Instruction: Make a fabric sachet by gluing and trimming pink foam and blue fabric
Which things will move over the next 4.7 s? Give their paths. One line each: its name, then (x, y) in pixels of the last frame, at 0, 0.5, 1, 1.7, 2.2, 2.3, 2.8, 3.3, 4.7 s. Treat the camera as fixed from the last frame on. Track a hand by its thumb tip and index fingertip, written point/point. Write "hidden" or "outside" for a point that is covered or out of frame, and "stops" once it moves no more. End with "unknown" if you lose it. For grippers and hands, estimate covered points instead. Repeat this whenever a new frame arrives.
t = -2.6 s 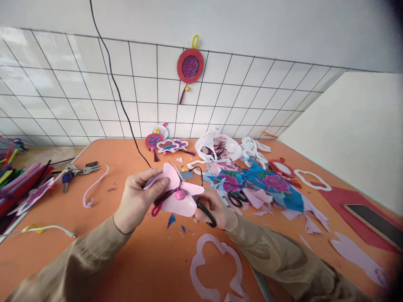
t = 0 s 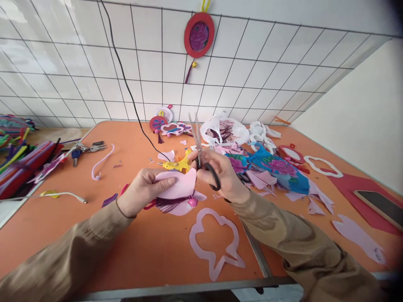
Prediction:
pink foam and blue fabric sachet with tassel: (176, 188) (168, 195) (164, 192) (164, 192) (164, 193) (164, 193) (162, 195) (162, 199) (121, 159)
black-handled scissors: (202, 159) (187, 182) (185, 186) (185, 188) (183, 188) (183, 188) (185, 190) (186, 192) (178, 190)
left hand: (180, 180)/(180, 187) (173, 186)/(173, 197) (168, 184)/(169, 193) (168, 185)/(164, 198) (168, 185)/(168, 195) (168, 185)/(166, 197) (167, 188)/(171, 195) (164, 190)/(170, 197) (114, 147)/(111, 148)
right hand: (192, 174)/(190, 162) (196, 198)/(182, 195) (195, 200)/(177, 196) (193, 201)/(179, 198) (193, 201)/(179, 198) (193, 201)/(179, 198) (192, 203)/(182, 200) (191, 207)/(179, 199) (182, 198)/(178, 192)

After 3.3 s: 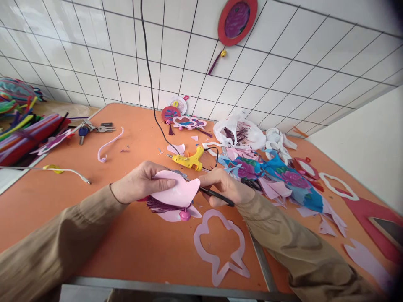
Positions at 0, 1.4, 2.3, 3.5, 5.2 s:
pink foam and blue fabric sachet with tassel: (174, 192) (137, 141) (149, 86) (151, 92) (178, 126)
black-handled scissors: (203, 189) (189, 185) (140, 213) (139, 204) (139, 204)
small blue fabric scraps: hidden (174, 185) (174, 185) (164, 186) (228, 174)
left hand: (180, 183)/(182, 192) (132, 126)/(127, 127) (137, 66)/(140, 70) (137, 65)/(137, 68) (177, 107)/(180, 114)
right hand: (207, 207)/(190, 195) (192, 194)/(186, 187) (141, 228)/(147, 212) (174, 195)/(162, 186) (235, 172)/(227, 169)

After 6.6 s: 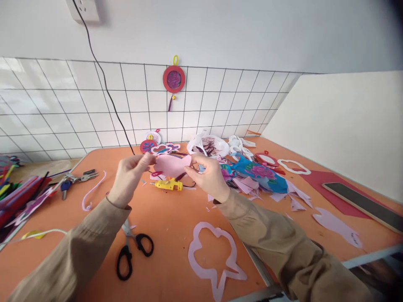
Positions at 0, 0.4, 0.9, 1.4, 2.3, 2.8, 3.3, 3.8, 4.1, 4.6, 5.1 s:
pink foam and blue fabric sachet with tassel: (171, 165) (167, 175) (167, 184) (166, 195) (169, 211) (167, 214) (165, 209) stops
right hand: (185, 166)/(187, 170) (183, 178)/(179, 184) (178, 179)/(174, 167) (179, 192)/(182, 190) (180, 202)/(182, 200) unknown

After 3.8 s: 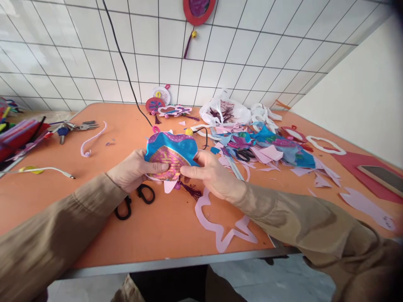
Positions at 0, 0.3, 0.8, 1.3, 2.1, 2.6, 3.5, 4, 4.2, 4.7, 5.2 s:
pink foam and blue fabric sachet with tassel: (171, 158) (169, 156) (170, 155) (170, 155) (118, 132) (99, 127) (131, 128) (145, 128) (141, 125) (139, 124) (138, 123)
black-handled scissors: (133, 197) (133, 197) (133, 197) (133, 197) (133, 197) (138, 205) (192, 152) (193, 155) (194, 157) (195, 156) (198, 156)
left hand: (172, 167)/(171, 164) (171, 165)/(170, 162) (173, 166)/(172, 162) (171, 165)/(171, 163) (132, 138)/(127, 130) (115, 134)/(110, 123) (145, 130)/(137, 122) (158, 130)/(151, 125) (156, 126)/(149, 122) (153, 126)/(144, 118) (154, 125)/(145, 117)
right hand: (176, 170)/(176, 165) (172, 178)/(176, 167) (173, 177)/(175, 166) (173, 180)/(174, 168) (138, 220)/(134, 208) (136, 202)/(137, 197) (187, 162)/(184, 147) (193, 164)/(185, 143) (194, 165)/(185, 144) (193, 163)/(186, 145) (193, 163)/(189, 153)

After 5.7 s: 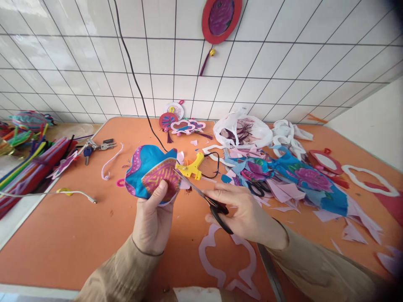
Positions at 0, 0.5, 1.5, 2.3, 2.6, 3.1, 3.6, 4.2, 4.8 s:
pink foam and blue fabric sachet with tassel: (152, 174) (152, 173) (150, 172) (152, 173) (154, 174) (157, 176) (153, 173) (177, 181) (213, 185)
black-handled scissors: (208, 200) (211, 201) (210, 201) (210, 203) (209, 203) (209, 206) (214, 197) (234, 173) (250, 166)
left hand: (166, 177)/(158, 164) (166, 176)/(159, 164) (165, 177)/(157, 166) (166, 177)/(157, 166) (166, 179)/(158, 168) (166, 182)/(160, 169) (163, 181)/(156, 168) (187, 192)/(182, 180) (219, 195)/(217, 186)
right hand: (201, 213)/(206, 208) (203, 214)/(209, 211) (207, 215)/(208, 209) (205, 215)/(209, 212) (205, 216)/(211, 215) (206, 215)/(211, 216) (210, 207)/(208, 200) (229, 186)/(220, 164) (232, 180)/(231, 163)

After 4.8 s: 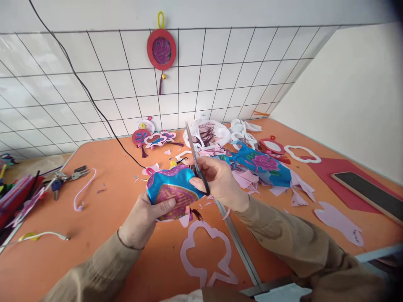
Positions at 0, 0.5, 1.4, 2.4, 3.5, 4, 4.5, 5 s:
pink foam and blue fabric sachet with tassel: (174, 190) (169, 183) (159, 171) (140, 184) (168, 174) (172, 173) (175, 165) (148, 151)
black-handled scissors: (198, 168) (203, 158) (198, 163) (182, 185) (194, 173) (200, 169) (201, 165) (194, 167)
right hand: (188, 182)/(187, 168) (195, 165)/(193, 156) (195, 173)/(190, 161) (181, 189)/(171, 184) (185, 188)/(189, 177) (186, 181)/(188, 169) (184, 176)/(190, 167) (193, 175)/(185, 170)

